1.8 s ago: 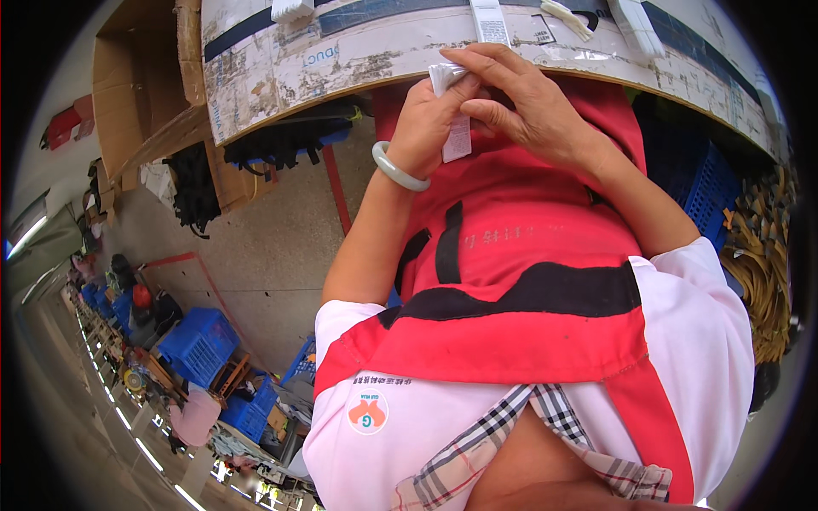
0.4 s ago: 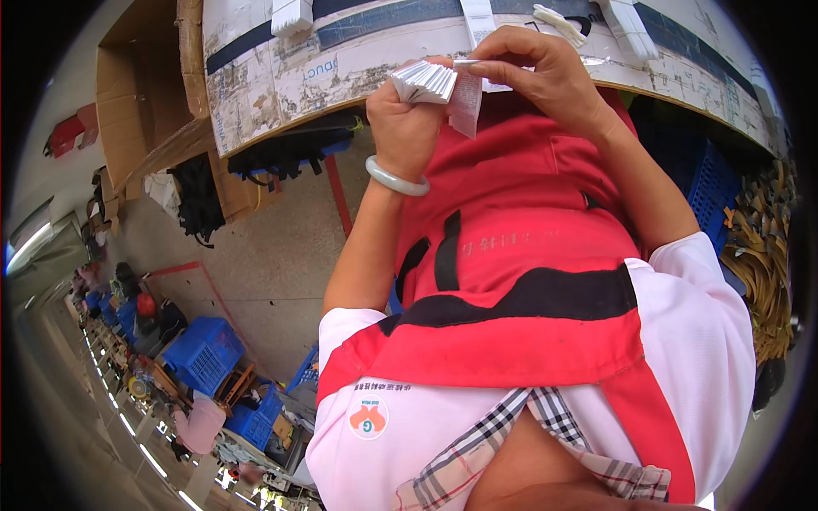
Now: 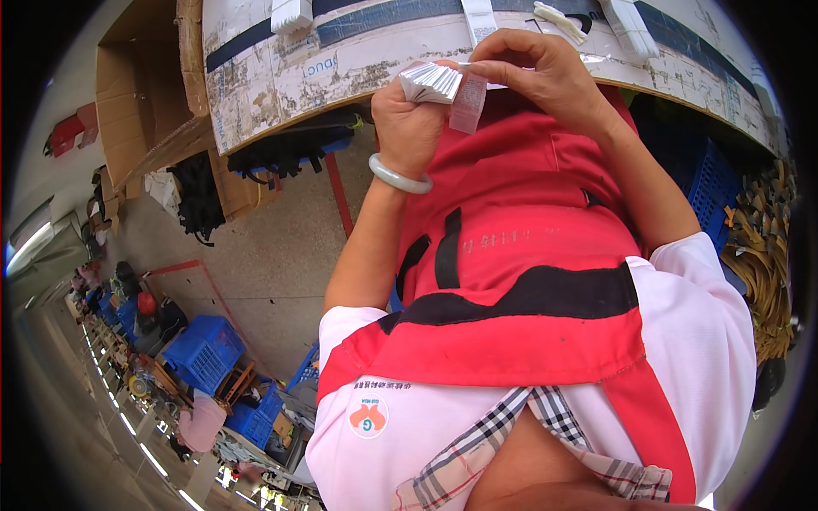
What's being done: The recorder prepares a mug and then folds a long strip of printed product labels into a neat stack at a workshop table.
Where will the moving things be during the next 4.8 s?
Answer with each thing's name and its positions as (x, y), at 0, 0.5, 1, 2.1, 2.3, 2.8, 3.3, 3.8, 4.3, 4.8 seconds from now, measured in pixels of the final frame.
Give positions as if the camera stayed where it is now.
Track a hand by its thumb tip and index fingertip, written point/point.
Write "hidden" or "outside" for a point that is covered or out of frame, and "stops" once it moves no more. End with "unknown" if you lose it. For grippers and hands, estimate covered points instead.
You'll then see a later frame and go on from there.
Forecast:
stack of folded white labels: (429, 83) (439, 89) (423, 70) (439, 106) (435, 92) (428, 70) (420, 77) (416, 79) (418, 81) (426, 83)
white printed label strip: (468, 101) (459, 132) hidden hidden hidden hidden hidden hidden hidden hidden
white printed label strip: hidden (476, 16) (476, 68) (464, 119) hidden hidden hidden hidden hidden hidden
white printed label strip: hidden hidden hidden (479, 19) (484, 50) (460, 90) (464, 95) (464, 99) stops
left hand: (459, 80)/(454, 65) (462, 75)/(486, 89) (447, 56)/(444, 42) (450, 65)/(485, 92) (452, 76)/(475, 86) (444, 67)/(445, 51) (452, 75)/(450, 71) (452, 76)/(445, 65) (452, 75)/(449, 62) (448, 83)/(452, 70)
right hand: (479, 69)/(474, 65) (471, 70)/(463, 68) (471, 36)/(467, 25) (469, 77)/(468, 85) (477, 27)/(477, 22) (475, 48)/(467, 46) (477, 59)/(466, 51) (479, 63)/(470, 54) (477, 65)/(466, 60) (474, 72)/(467, 64)

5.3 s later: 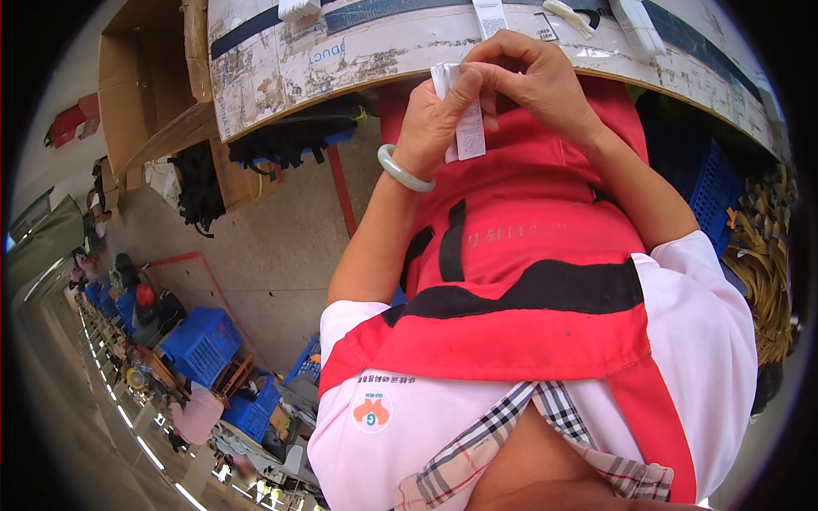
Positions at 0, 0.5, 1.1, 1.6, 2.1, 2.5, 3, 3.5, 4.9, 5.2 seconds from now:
stack of folded white labels: (446, 86) (443, 82) (479, 100) (475, 96) (468, 95) (435, 75) (436, 69) (439, 69) stops
white printed label strip: hidden (493, 23) (493, 23) (493, 23) (493, 23) (489, 61) (476, 84) (483, 99) hidden hidden
white printed label strip: hidden hidden hidden hidden hidden hidden hidden (487, 9) (475, 83) (481, 94)
left hand: (451, 66)/(487, 94) (470, 83)/(483, 88) (507, 110)/(515, 121) (500, 104)/(506, 118) (493, 100)/(501, 109) (459, 62)/(456, 46) (463, 77)/(461, 57) stops
right hand: (474, 68)/(467, 70) (465, 111)/(443, 63) (497, 92)/(488, 75) (550, 18)/(551, 6) (508, 12)/(508, 1) (490, 34)/(486, 26) (492, 60)/(486, 49) (492, 61)/(487, 54) (489, 59)/(487, 50) (493, 62)/(491, 56)

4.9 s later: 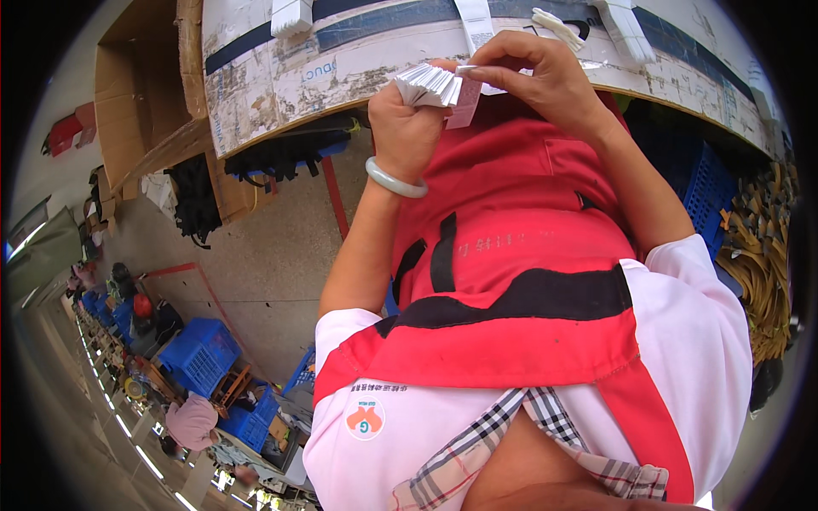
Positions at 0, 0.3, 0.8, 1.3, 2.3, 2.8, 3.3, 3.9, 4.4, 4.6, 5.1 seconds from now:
stack of folded white labels: (428, 87) (433, 89) (442, 101) (430, 88) (428, 91) (441, 105) (453, 110) (457, 104) (424, 79) (423, 84) (431, 89)
white printed label strip: (464, 101) (470, 112) (462, 151) hidden hidden hidden hidden hidden hidden hidden hidden
white printed label strip: (476, 23) (476, 23) (476, 23) (491, 65) (479, 140) (460, 157) hidden hidden hidden hidden hidden
white printed label strip: hidden hidden hidden hidden (479, 43) (479, 43) (479, 43) (483, 48) (462, 99) (464, 93) (472, 106)
left hand: (445, 94)/(455, 77) (448, 92)/(455, 78) (472, 99)/(482, 106) (463, 90)/(462, 78) (458, 98)/(466, 94) (467, 102)/(476, 112) (475, 117)/(483, 128) (485, 109)/(490, 121) (440, 86)/(446, 69) (456, 85)/(451, 68) (449, 93)/(452, 80)
right hand: (477, 76)/(475, 66) (481, 79)/(479, 72) (471, 86)/(465, 86) (484, 42)/(483, 32) (488, 123)/(486, 125) (474, 89)/(464, 80) (468, 121)/(457, 87) (482, 22)/(481, 13) (475, 64)/(467, 52) (475, 71)/(468, 62) (478, 83)/(477, 78)

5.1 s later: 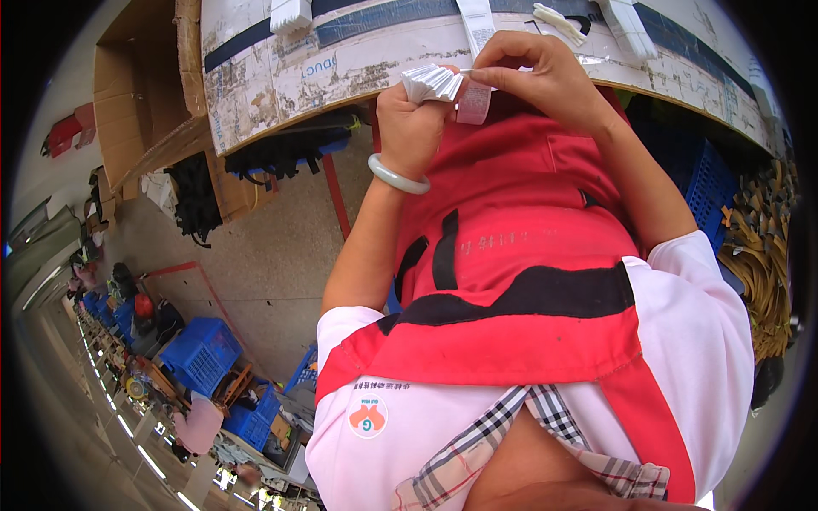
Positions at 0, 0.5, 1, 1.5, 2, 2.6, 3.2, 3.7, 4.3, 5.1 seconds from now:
stack of folded white labels: (432, 84) (440, 91) (423, 70) (418, 68) (426, 78) (428, 83) (442, 117) (442, 89) (423, 80) (423, 82)
white printed label strip: (474, 101) (460, 135) hidden hidden hidden hidden hidden hidden hidden hidden
white printed label strip: (476, 23) (476, 23) (486, 45) (456, 68) (469, 93) (472, 95) (470, 129) (464, 140) hidden hidden
white printed label strip: hidden hidden hidden (471, 20) (471, 20) (471, 20) (471, 20) (471, 20) (491, 51) (461, 95)
left hand: (451, 88)/(454, 75) (465, 82)/(480, 90) (461, 71)/(458, 63) (436, 73)/(439, 57) (457, 79)/(457, 63) (452, 83)/(453, 67) (467, 81)/(489, 96) (462, 79)/(481, 92) (462, 81)/(460, 73) (445, 90)/(448, 69)
right hand: (480, 78)/(478, 73) (483, 27)/(479, 16) (479, 16)/(481, 9) (471, 49)/(467, 43) (477, 69)/(472, 59) (478, 74)/(471, 66) (471, 86)/(470, 88) (552, 21)/(555, 8) (482, 29)/(480, 18) (476, 73)/(472, 66)

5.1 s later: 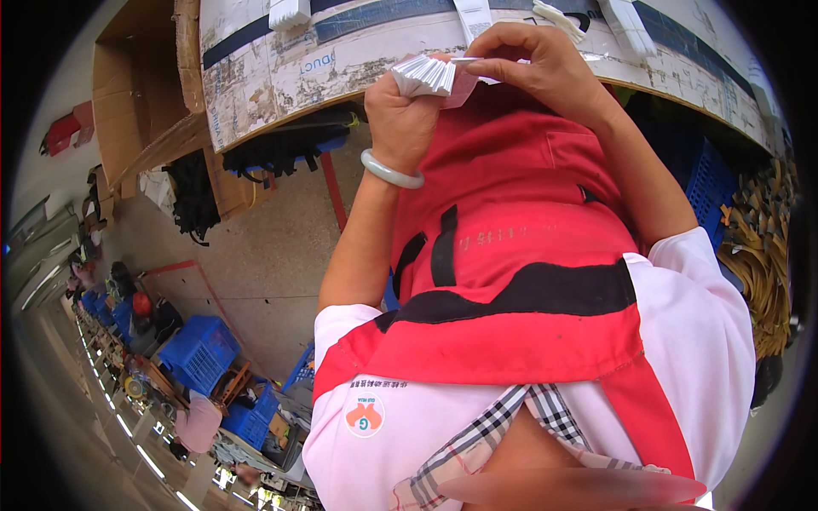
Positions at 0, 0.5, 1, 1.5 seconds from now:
stack of folded white labels: (423, 77) (439, 102) (432, 104) (437, 89)
white printed label strip: (461, 87) (470, 119) (457, 165) (445, 139)
left hand: (445, 84)/(448, 63) (444, 67)/(488, 92) (414, 62)/(471, 80) (459, 81)/(475, 93)
right hand: (477, 67)/(473, 60) (468, 78)/(471, 80) (485, 148)/(485, 145) (460, 68)/(456, 67)

